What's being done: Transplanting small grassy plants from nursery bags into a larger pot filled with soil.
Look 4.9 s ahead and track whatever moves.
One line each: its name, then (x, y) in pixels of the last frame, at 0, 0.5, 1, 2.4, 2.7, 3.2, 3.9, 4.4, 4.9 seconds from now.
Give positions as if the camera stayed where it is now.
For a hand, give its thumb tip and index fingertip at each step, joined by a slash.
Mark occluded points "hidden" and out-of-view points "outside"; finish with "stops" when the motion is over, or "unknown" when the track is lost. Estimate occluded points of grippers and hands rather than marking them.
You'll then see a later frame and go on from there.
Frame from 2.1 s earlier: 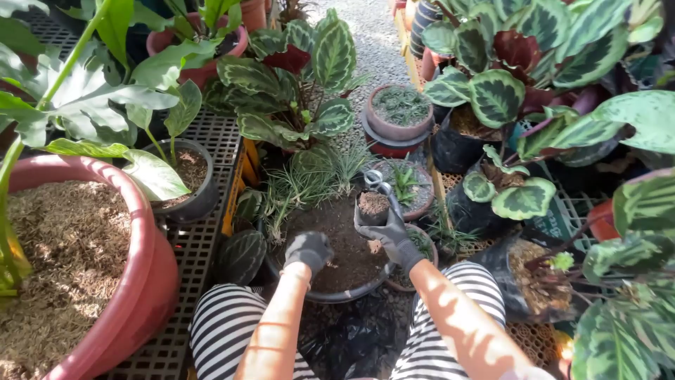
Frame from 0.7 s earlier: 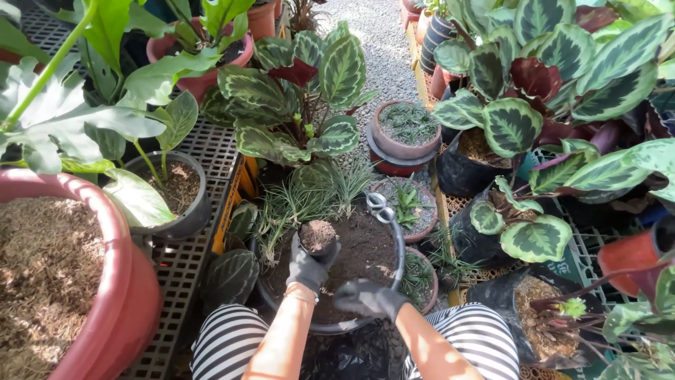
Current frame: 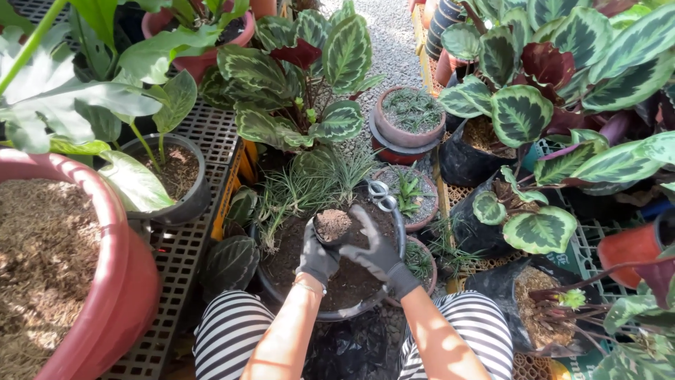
small black nursery bag of soil: (332, 228) (368, 224) (361, 226) (359, 230) (365, 224) (367, 229) (354, 254) stops
left hand: (320, 220)/(332, 222) (315, 225)/(338, 227) (325, 225)/(347, 225) (329, 216)/(349, 214) (332, 214)/(348, 207) (358, 273)/(356, 253) (334, 258)/(333, 247) (340, 224)/(332, 217) (334, 193)/(330, 195)
right hand: (338, 252)/(351, 210) (355, 247)/(381, 210) (343, 245)/(378, 203) (343, 250)/(374, 205) (345, 245)/(373, 212) (349, 241)/(369, 214) (366, 243)/(366, 242) (366, 242)/(371, 219) (371, 239)/(377, 218)

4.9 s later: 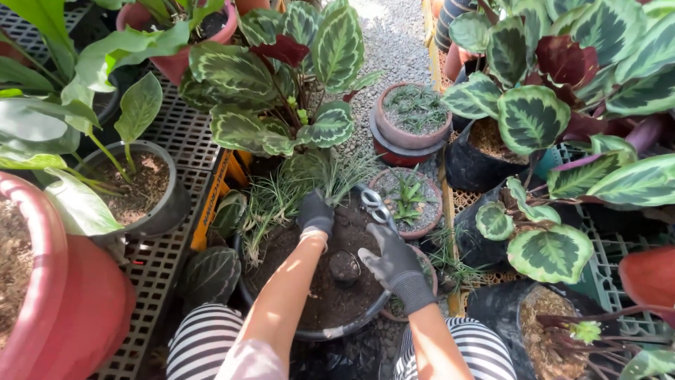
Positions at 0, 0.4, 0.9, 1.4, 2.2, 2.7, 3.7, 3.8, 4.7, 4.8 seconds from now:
long-bladed grass clump: (337, 182) (309, 181) (344, 247) (449, 229) (325, 205) (278, 219) stops
small bright green grass tuft: hidden hidden hidden hidden hidden (283, 199) (299, 189) (316, 197) (330, 209) (324, 209)
left hand: (327, 198)/(323, 200) (308, 194)/(304, 189) (332, 241)/(328, 232) (261, 220)/(259, 206) (342, 209)/(343, 210) (279, 219)/(270, 219) (298, 204)/(296, 207) (311, 212)/(311, 217) (291, 190)/(305, 195) (296, 185)/(313, 189)
right hand: (360, 254)/(368, 230) (350, 236)/(357, 221) (333, 240)/(339, 232) (404, 216)/(408, 222) (356, 226)/(367, 211) (350, 225)/(357, 211) (330, 218)/(331, 211) (326, 213)/(327, 208) (323, 229)/(326, 221) (317, 232)/(318, 223)

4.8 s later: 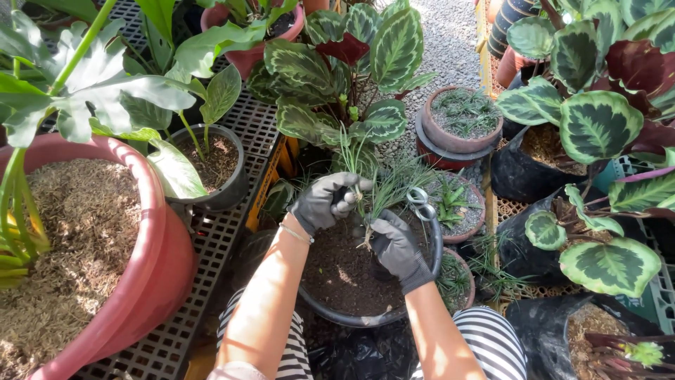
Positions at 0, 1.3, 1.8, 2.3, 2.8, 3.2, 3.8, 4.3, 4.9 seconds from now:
small bright green grass tuft: (380, 201) (412, 191) (420, 191) (434, 188) (462, 189) (432, 192) (406, 197) (378, 204) (310, 162)
grass clump with pale stem: (306, 219) (306, 219) (306, 203) (318, 156) (354, 148) (390, 161) (360, 219) stops
left hand: (356, 174)/(371, 180) (326, 190)/(324, 189) (295, 215)/(286, 205) (316, 191)/(313, 197) (349, 182)/(344, 186) (382, 197)/(375, 195) (335, 221)/(327, 222) (330, 203)/(333, 203) (312, 179)/(310, 174)
right hand: (370, 222)/(372, 214) (400, 201)/(402, 199) (404, 202)/(405, 200) (421, 197)/(422, 197) (450, 195)/(450, 195) (414, 202)/(415, 196) (393, 211)/(398, 207) (363, 218)/(364, 214) (353, 249)/(359, 250)

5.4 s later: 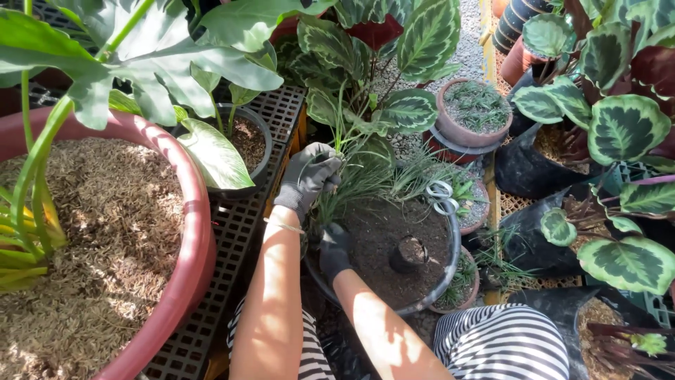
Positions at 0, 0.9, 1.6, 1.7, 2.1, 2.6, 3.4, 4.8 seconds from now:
small bright green grass tuft: (340, 139) (405, 186) (453, 196) (457, 199) (454, 211) (450, 250) (409, 245) (419, 237)
left hand: (339, 163)/(337, 158) (396, 190)/(393, 185) (448, 212)/(444, 205) (440, 220)/(438, 213) (434, 241)/(431, 240) (436, 271)/(428, 272) (389, 281)/(387, 283) (405, 280)/(400, 274)
right hand: (322, 227)/(330, 225) (429, 212)/(419, 210) (446, 234)/(450, 229) (450, 230)/(455, 224) (442, 238)/(458, 226) (418, 264)/(415, 269) (526, 229)/(510, 226) (416, 259)/(418, 265)

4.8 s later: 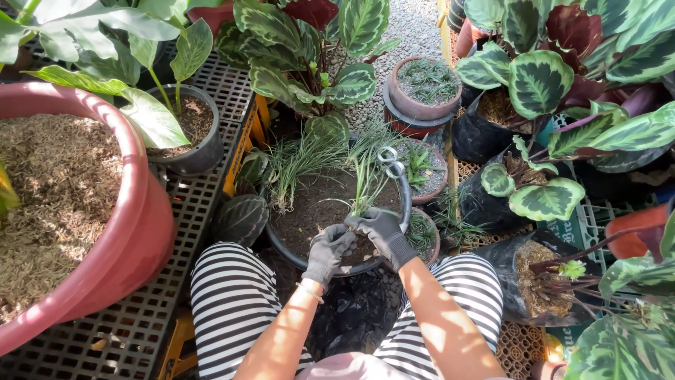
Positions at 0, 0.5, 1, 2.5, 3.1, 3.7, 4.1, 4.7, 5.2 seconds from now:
small bright green grass tuft: (363, 194) (408, 180) (403, 176) (382, 184) (374, 195) (368, 194) (369, 191) (368, 195) (372, 201)
left hand: (354, 235)/(351, 232) (339, 222)/(338, 217) (358, 204)/(351, 205) (329, 201)/(329, 198) (339, 217)/(343, 207) (353, 222)/(353, 203) (355, 213)/(359, 202) (358, 213)/(354, 210) (359, 214)/(356, 205)
right hand: (360, 214)/(363, 219) (389, 189)/(390, 188) (378, 193)/(386, 186) (361, 200)/(379, 198) (364, 216)/(378, 211) (372, 216)/(378, 215) (373, 212)/(377, 214) (377, 209)/(384, 201) (388, 220)/(396, 219)

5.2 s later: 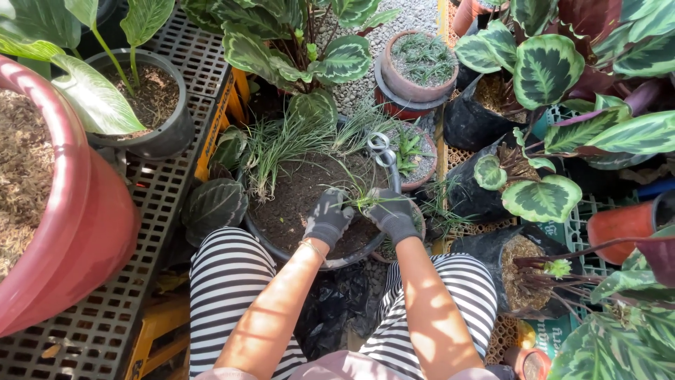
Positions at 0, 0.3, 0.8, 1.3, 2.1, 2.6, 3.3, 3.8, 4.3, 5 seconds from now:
left hand: (347, 210)/(345, 199) (348, 207)/(347, 193) (351, 206)/(351, 201) (351, 205)/(352, 208) (348, 206)/(350, 209) (351, 208)/(354, 202) (352, 211)/(354, 212) (353, 215)/(354, 217) (355, 203)/(343, 200) (359, 214)/(351, 219)
right hand: (378, 215)/(386, 213) (375, 210)/(380, 207) (366, 209)/(376, 208) (371, 206)/(373, 210) (383, 211)/(385, 221) (366, 211)/(381, 211) (367, 228)/(374, 227) (363, 224)/(368, 225) (377, 215)/(379, 207) (371, 213)/(372, 223)

